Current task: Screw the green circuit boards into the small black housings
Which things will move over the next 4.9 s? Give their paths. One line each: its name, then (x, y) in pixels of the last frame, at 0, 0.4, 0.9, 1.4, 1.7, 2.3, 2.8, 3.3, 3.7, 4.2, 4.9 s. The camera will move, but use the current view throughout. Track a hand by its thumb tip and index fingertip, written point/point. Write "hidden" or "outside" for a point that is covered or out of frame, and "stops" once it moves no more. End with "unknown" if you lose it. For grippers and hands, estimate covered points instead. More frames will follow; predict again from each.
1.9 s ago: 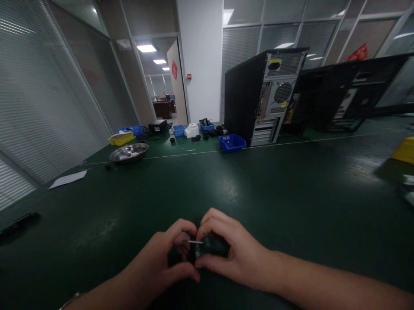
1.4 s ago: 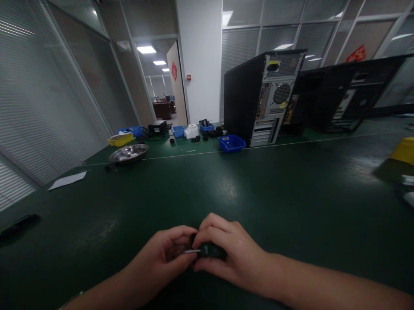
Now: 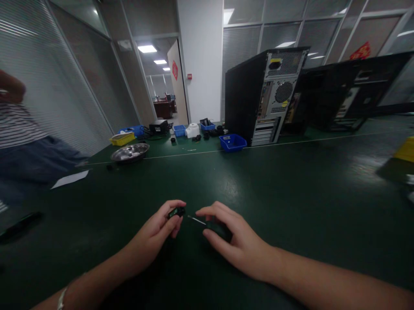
green-handled screwdriver: (213, 227) (213, 229) (213, 229) (213, 230) (213, 230) (213, 231) (213, 232) (215, 228) (210, 240) (213, 228) (212, 232)
small black housing: (177, 213) (183, 224) (184, 224) (183, 225) (184, 224) (184, 225) (184, 224) (184, 223) (185, 221) (184, 221) (186, 227)
small green circuit board: (175, 213) (181, 223) (183, 223) (181, 223) (181, 221) (182, 223) (183, 222) (181, 222) (187, 224) (182, 221) (184, 224)
left hand: (180, 213)/(186, 207) (185, 226)/(191, 224) (186, 228)/(193, 220) (186, 228)/(192, 221) (186, 227)/(191, 219) (185, 229)/(192, 220) (187, 229)/(192, 219) (189, 229)/(194, 220) (189, 223)/(191, 210) (186, 222)/(193, 212) (182, 224)/(193, 230)
right hand: (206, 235)/(195, 219) (208, 236)/(192, 223) (208, 237)/(192, 224) (207, 236)/(192, 225) (207, 236)/(191, 223) (206, 237)/(191, 223) (206, 238)/(190, 225) (208, 234)/(193, 222) (205, 250)/(189, 237) (208, 235)/(193, 222) (205, 237)/(190, 225)

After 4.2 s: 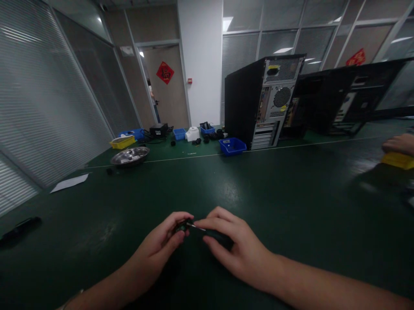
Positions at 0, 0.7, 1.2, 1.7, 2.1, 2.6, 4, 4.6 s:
green-handled screwdriver: (212, 234) (211, 238) (213, 239) (215, 228) (212, 231) (209, 243) (213, 229) (212, 233)
small black housing: (183, 226) (185, 233) (180, 231) (191, 270) (185, 271) (189, 267) (192, 250) (193, 246)
small green circuit board: (182, 226) (183, 230) (189, 239) (195, 248) (200, 256) (200, 256) (203, 230) (204, 229)
left hand: (185, 228)/(193, 218) (182, 230)/(192, 236) (182, 225)/(190, 239) (187, 272)/(206, 271) (203, 297)/(187, 263) (202, 297)/(196, 270) (190, 264)/(198, 245) (194, 258)/(205, 235)
right hand: (208, 241)/(192, 228) (205, 244)/(189, 231) (206, 244)/(191, 232) (208, 232)/(195, 222) (207, 244)/(197, 230) (210, 264)/(198, 250) (207, 240)/(200, 225) (206, 246)/(201, 232)

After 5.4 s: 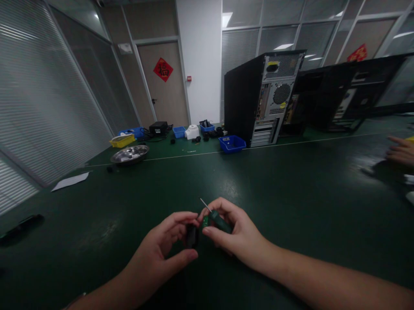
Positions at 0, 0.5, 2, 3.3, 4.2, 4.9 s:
green-handled screwdriver: (217, 218) (210, 237) (211, 233) (210, 228) (211, 231) (212, 233)
small black housing: (191, 236) (193, 238) (140, 186) (181, 220) (182, 226) (183, 226)
small green circuit board: (206, 221) hidden hidden (179, 218) (180, 224) (182, 224)
left hand: (196, 251)/(199, 220) (197, 256)/(199, 230) (140, 190)/(144, 180) (183, 223)/(192, 213) (184, 229)/(192, 222) (186, 229)/(193, 221)
right hand: (202, 233)/(206, 219) (201, 252)/(201, 236) (202, 245)/(196, 234) (205, 234)/(189, 219) (203, 238)/(188, 224) (203, 238)/(189, 224)

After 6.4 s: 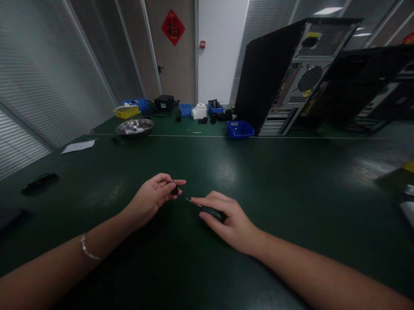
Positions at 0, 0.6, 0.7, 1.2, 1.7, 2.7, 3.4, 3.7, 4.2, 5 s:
green-handled screwdriver: (208, 209) (205, 208) (205, 208) (204, 209) (208, 207) (203, 209) (207, 203) (210, 198) (215, 218) (210, 211)
small black housing: (175, 189) (176, 191) (177, 189) (182, 195) (185, 198) (183, 200) (183, 229) (183, 227) (185, 216) (189, 218)
small green circuit board: hidden hidden hidden (179, 194) (182, 197) (182, 198) (192, 227) (192, 227) (205, 225) (194, 219)
left hand: (179, 184)/(173, 181) (179, 187)/(181, 182) (178, 188)/(182, 179) (186, 197)/(191, 188) (188, 204)/(195, 194) (185, 203)/(192, 197) (188, 235)/(197, 216) (189, 256)/(188, 217) (191, 233)/(191, 214) (195, 240)/(195, 213)
right hand: (203, 214)/(190, 199) (201, 213)/(189, 199) (201, 213)/(188, 199) (201, 213)/(189, 198) (202, 211)/(189, 198) (199, 212)/(185, 201) (202, 206)/(192, 194) (204, 205)/(198, 198) (213, 231)/(211, 225) (199, 226)/(200, 219)

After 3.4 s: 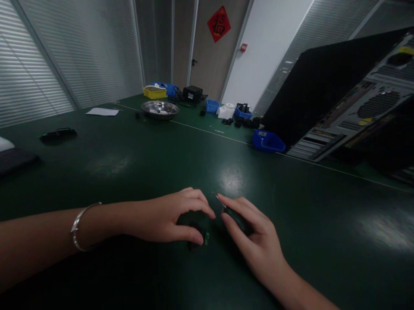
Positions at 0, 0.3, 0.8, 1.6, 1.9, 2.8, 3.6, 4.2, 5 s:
green-handled screwdriver: (233, 214) (234, 209) (230, 233) (233, 225) (229, 228) (230, 223) (234, 218) (230, 224) (230, 223)
small black housing: (196, 236) (195, 233) (201, 221) (207, 226) (207, 226) (160, 137) (200, 182) (202, 204) (203, 202)
small green circuit board: (207, 238) (207, 238) (220, 239) (214, 229) (212, 230) hidden hidden (201, 203) (202, 199)
left hand: (202, 247)/(215, 226) (199, 275)/(203, 223) (204, 245)/(206, 220) (210, 258)/(214, 222) (210, 256)/(214, 226) (160, 137)/(164, 131) (199, 181)/(205, 179) (203, 208)/(212, 204) (206, 209)/(214, 205)
right hand: (224, 216)/(215, 198) (225, 215)/(219, 205) (225, 249)/(225, 242) (215, 239)/(218, 231) (214, 238)/(216, 228) (224, 227)/(216, 220) (225, 220)/(218, 202) (223, 223)/(210, 204) (223, 223)/(210, 204)

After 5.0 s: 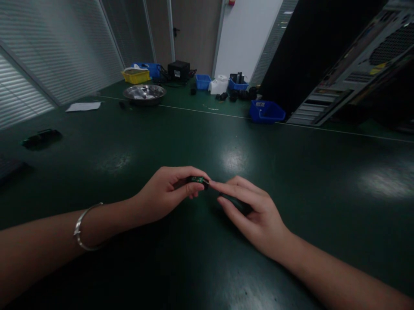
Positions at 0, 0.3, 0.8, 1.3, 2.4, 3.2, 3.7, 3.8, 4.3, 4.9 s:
green-handled screwdriver: (230, 199) (231, 200) (231, 202) (228, 207) (233, 200) (233, 195) (235, 196) (233, 205) (225, 251) (239, 217)
small black housing: (199, 183) (201, 182) (202, 181) (203, 175) (203, 188) (198, 212) (194, 237) (194, 237) (206, 230) (210, 205)
small green circuit board: (198, 180) (200, 181) (200, 182) (198, 175) (200, 184) (199, 204) (213, 253) (213, 253) (215, 231) (217, 206)
left hand: (204, 189)/(212, 184) (204, 188)/(214, 181) (207, 192)/(206, 172) (205, 181)/(217, 169) (201, 188)/(213, 189) (197, 215)/(203, 213) (204, 259)/(198, 226) (204, 275)/(192, 231) (198, 244)/(204, 226) (213, 216)/(215, 204)
right hand: (222, 200)/(207, 183) (223, 202)/(207, 186) (223, 206)/(207, 186) (223, 210)/(205, 192) (225, 202)/(210, 187) (227, 197)/(213, 183) (226, 201)/(214, 187) (222, 215)/(216, 201) (221, 272)/(214, 260) (232, 214)/(222, 212)

